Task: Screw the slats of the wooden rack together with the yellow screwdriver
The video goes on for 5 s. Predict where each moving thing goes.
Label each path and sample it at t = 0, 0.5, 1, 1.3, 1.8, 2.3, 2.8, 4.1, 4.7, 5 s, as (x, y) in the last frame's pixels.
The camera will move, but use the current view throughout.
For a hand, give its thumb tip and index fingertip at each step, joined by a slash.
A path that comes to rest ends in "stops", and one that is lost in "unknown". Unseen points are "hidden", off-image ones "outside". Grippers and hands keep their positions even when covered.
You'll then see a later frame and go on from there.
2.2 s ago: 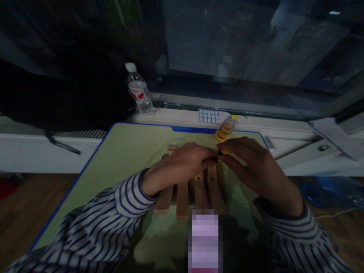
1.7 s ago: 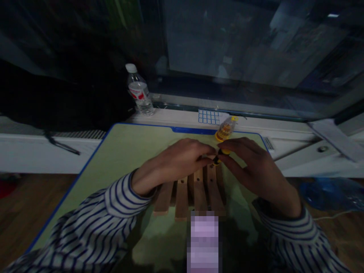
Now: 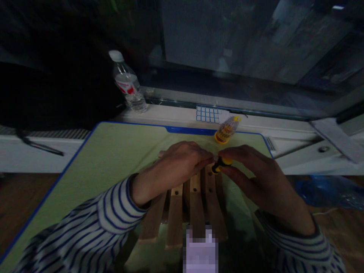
right hand: (224, 173)/(219, 159) (222, 173)/(219, 157) (227, 173)/(213, 154) (225, 172)/(213, 157) (224, 175)/(218, 159) (222, 177)/(213, 160) (225, 176)/(214, 159) (222, 168)/(220, 156) (223, 172)/(216, 157) (223, 169)/(220, 156)

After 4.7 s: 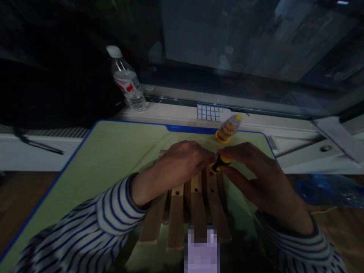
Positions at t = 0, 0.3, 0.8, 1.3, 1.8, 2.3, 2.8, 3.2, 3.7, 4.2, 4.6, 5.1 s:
left hand: (210, 161)/(208, 166) (212, 162)/(211, 165) (212, 162)/(213, 163) (213, 162)/(214, 163) (217, 175)/(220, 167) (218, 170)/(219, 167) (217, 169)/(220, 167) (221, 170)/(219, 165) (220, 170)/(218, 166) (220, 170)/(218, 165) (219, 169)/(221, 168) (218, 170)/(221, 168)
right hand: (226, 172)/(219, 157) (226, 169)/(223, 156) (226, 166)/(227, 156) (225, 173)/(219, 157) (235, 171)/(224, 157) (231, 170)/(224, 157) (230, 168)/(226, 159) (230, 166)/(226, 156) (232, 169)/(221, 154) (231, 169)/(222, 154) (228, 170)/(221, 157) (227, 169)/(223, 159)

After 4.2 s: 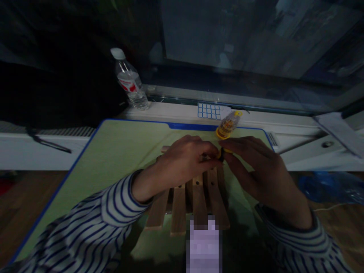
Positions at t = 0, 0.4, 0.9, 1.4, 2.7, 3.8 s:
left hand: (219, 163)/(217, 159) (218, 162)/(220, 161) (217, 163)/(220, 161) (219, 163)/(221, 160) (220, 165)/(217, 161) (218, 165)/(217, 167)
right hand: (229, 161)/(220, 147) (226, 162)/(219, 149) (225, 161)/(221, 152) (230, 162)/(221, 144) (225, 164)/(222, 151) (225, 165)/(222, 157)

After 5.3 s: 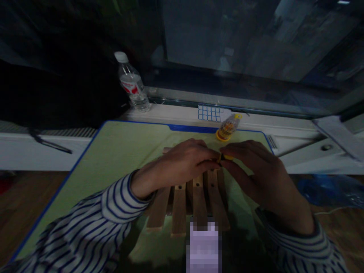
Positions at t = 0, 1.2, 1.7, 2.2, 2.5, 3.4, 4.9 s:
yellow and black screwdriver: (224, 157) (220, 159) (221, 158) (221, 158) (221, 159) (222, 149) (220, 142)
left hand: (217, 165)/(218, 167) (209, 159)/(215, 160) (209, 157)/(215, 159) (212, 158)/(214, 156) (211, 158)/(215, 156) stops
right hand: (225, 167)/(220, 155) (227, 166)/(218, 152) (227, 167)/(220, 154) (226, 167)/(220, 154) (226, 166)/(220, 155) (231, 157)/(215, 153) (235, 146)/(206, 148)

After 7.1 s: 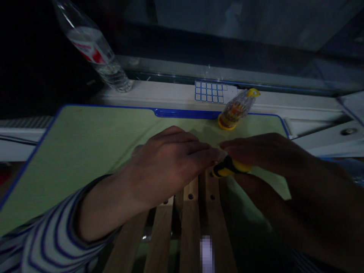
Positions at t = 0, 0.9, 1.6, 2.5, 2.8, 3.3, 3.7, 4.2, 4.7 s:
left hand: (209, 161)/(220, 156) (207, 164)/(217, 156) (223, 178)/(214, 173) (222, 177)/(219, 173) (223, 176)/(220, 174) (219, 174)/(222, 175) (224, 179)/(221, 172) (223, 178)/(223, 172) (222, 180)/(225, 172)
right hand: (245, 181)/(224, 158) (239, 183)/(226, 161) (242, 187)/(224, 168) (243, 185)/(233, 162) (246, 185)/(226, 172) (240, 187)/(228, 171) (239, 187)/(229, 171) (245, 187)/(224, 174) (240, 184)/(232, 172)

